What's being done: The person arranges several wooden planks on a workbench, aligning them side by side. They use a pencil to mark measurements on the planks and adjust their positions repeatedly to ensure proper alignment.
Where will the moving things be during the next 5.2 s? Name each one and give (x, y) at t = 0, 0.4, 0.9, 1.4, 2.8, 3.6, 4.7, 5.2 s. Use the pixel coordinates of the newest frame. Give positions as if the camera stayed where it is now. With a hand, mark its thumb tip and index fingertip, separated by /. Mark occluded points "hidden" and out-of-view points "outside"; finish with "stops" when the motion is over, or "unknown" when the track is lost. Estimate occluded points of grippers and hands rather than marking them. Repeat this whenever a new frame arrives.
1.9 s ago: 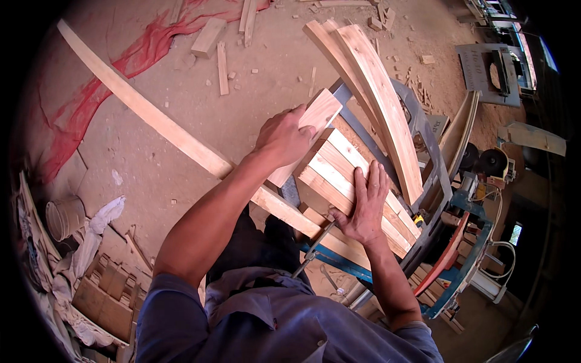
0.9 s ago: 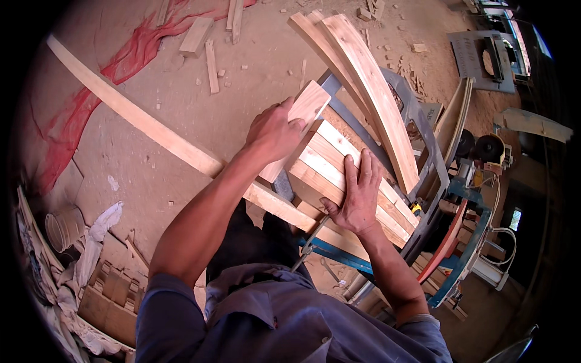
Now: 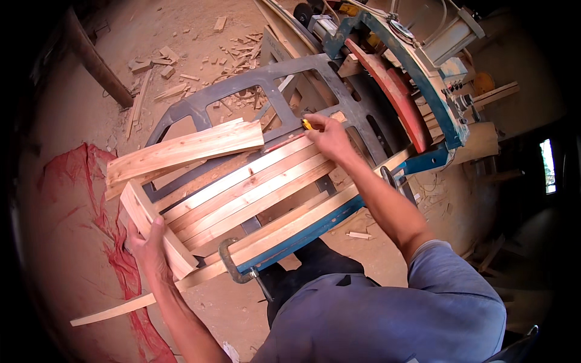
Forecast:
short wooden block: (156, 231) (218, 156) (269, 93) stops
yellow tape measure: (309, 124) (304, 128) (335, 118) stops
red pencil: (283, 143) (283, 143) (283, 143) (283, 143) (288, 144) (288, 143) (269, 116) (189, 121)
long wide wooden plank: (186, 150) (186, 150) (186, 150) (186, 150) (186, 150) (186, 150) (186, 150) (157, 148)
left hand: (158, 217)/(140, 205) (225, 145)/(204, 141) (279, 89)/(246, 80) (277, 111)/(266, 111) (272, 148)/(272, 147) (270, 148)/(271, 147) (191, 219)/(183, 213) (152, 286)/(147, 279)
right hand: (306, 138)/(301, 120) (313, 133)/(295, 121) (342, 128)/(333, 110) (347, 126)/(344, 108) (302, 143)/(299, 142) (304, 142)/(301, 141) (261, 129)/(258, 126) (213, 149)/(197, 126)

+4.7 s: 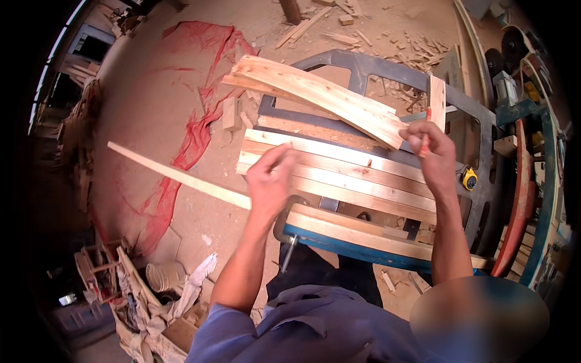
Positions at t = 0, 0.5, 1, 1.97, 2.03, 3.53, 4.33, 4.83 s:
red pencil: (426, 132) (346, 75) (272, 107) (325, 129) (325, 130) (322, 131) hidden hidden
long wide wooden plank: (327, 94) (297, 76) (243, 97) (249, 110) (252, 109) (258, 122) (253, 112) (259, 114)
bunch of four wooden planks: (340, 174) (340, 174) (340, 174) (349, 176) (347, 176) (349, 180) (379, 190) (389, 186)
left hand: (289, 157)/(285, 147) (205, 177)/(206, 169) (222, 154)/(232, 139) (242, 90)/(245, 76) (245, 91)/(248, 77) (255, 98)/(256, 89) (249, 123)/(254, 113) (257, 124)/(261, 115)
right hand: (409, 136)/(409, 131) (351, 115)/(352, 85) (278, 154)/(307, 112) (332, 160)/(339, 145) (332, 160)/(339, 146) (329, 165)/(340, 143) (453, 196)/(462, 192) (463, 195)/(460, 189)

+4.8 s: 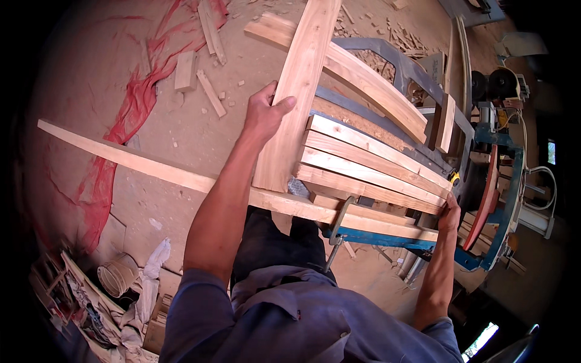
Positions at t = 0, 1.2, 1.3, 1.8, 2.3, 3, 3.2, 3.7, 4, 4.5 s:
red pencil: hidden hidden hidden (408, 152) (405, 149) hidden hidden hidden (439, 161) (433, 158)
long wide wooden plank: (298, 86) (303, 92) (304, 93) (303, 91) (293, 86) (473, 179) (477, 190) (449, 162) (436, 146) (427, 146)
bunch of four wooden planks: (375, 170) (380, 168) (380, 169) (377, 166) (379, 168) (400, 183) (398, 173) (387, 157) (383, 158) (387, 161)
left hand: (294, 99)/(292, 86) (296, 101)/(283, 86) (297, 101)/(286, 87) (298, 100)/(293, 88) (287, 92)/(286, 82) (412, 214)/(429, 174) (389, 200)/(417, 172) (366, 183)/(398, 152) (359, 182)/(396, 150) (364, 182)/(400, 150)
right hand: (451, 193)/(445, 186) (448, 195)/(445, 189) (446, 195)/(448, 189) (386, 201)/(400, 153) (385, 198)/(399, 152) (461, 211)/(459, 200) (468, 214)/(465, 205) (446, 179)/(441, 172) (433, 165)/(428, 159) (424, 165)/(425, 155)

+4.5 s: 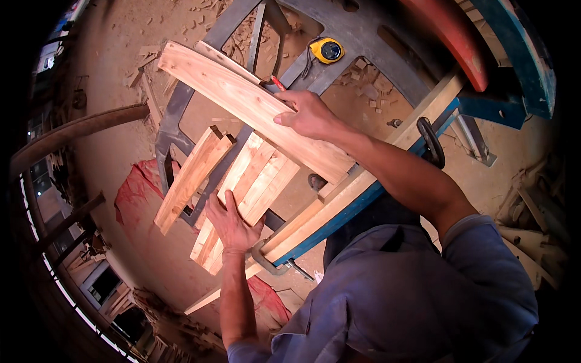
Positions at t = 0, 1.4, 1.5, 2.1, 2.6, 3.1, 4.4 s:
red pencil: (281, 86) (281, 86) (281, 85) (281, 85) (296, 82) (290, 90) (290, 91)
long wide wooden plank: (253, 106) (254, 104) (251, 102) (253, 103) (268, 100) (262, 108) (260, 108)
left hand: (260, 217)/(229, 189) (260, 216)/(233, 181) (260, 215)/(233, 181) (265, 212)/(235, 181) (265, 211)/(234, 180) (265, 210)/(233, 180) (194, 244)/(181, 252)
right hand: (277, 119)/(274, 98) (279, 118)/(276, 99) (278, 117)/(274, 99) (278, 109)/(275, 99) (291, 108)/(289, 97) (284, 119)/(283, 103) (287, 121)/(286, 101)

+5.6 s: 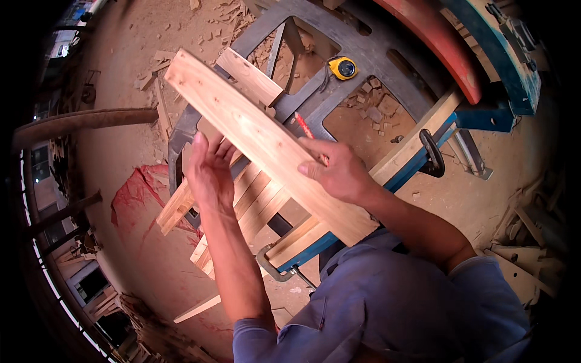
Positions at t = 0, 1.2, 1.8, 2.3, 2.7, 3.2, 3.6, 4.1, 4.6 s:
red pencil: (307, 132) (322, 159) (322, 160) (320, 161) (321, 161) stops
long wide wooden plank: (261, 141) (271, 161) (269, 163) (269, 163) (269, 163) (272, 159) stops
right hand: (298, 168)/(297, 143) (321, 192)/(314, 167) (321, 191)/(314, 166) stops

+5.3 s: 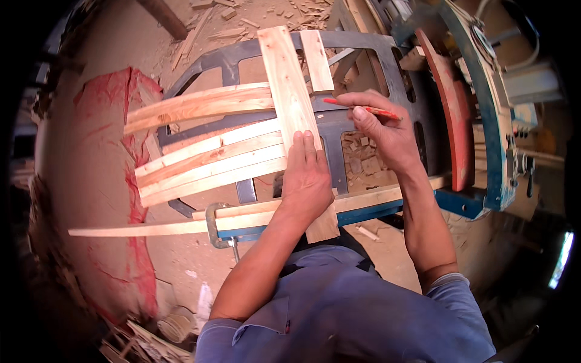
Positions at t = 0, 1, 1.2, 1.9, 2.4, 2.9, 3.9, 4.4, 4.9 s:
red pencil: (363, 108) (261, 115) (260, 140) (259, 168) (354, 176) (318, 178) (235, 234) (197, 246) (190, 244)
long wide wooden plank: (297, 123) (300, 115) (300, 103) (299, 114) (298, 121) (299, 127) (181, 184) (164, 203) (165, 199)
left hand: (321, 173)/(315, 150) (334, 170)/(324, 147) (336, 175)/(328, 153) (343, 167)/(325, 138) (323, 171)/(320, 151) (311, 168)/(311, 152) (181, 208)/(185, 193) (163, 214)/(168, 203) (166, 207)/(168, 194)
right hand: (348, 118)/(340, 108) (267, 123)/(262, 120) (273, 147)/(268, 143) (273, 166)/(263, 160) (346, 177)/(344, 173) (318, 195)/(319, 168) (225, 253)/(224, 224) (191, 258)/(190, 237) (183, 253)/(185, 231)

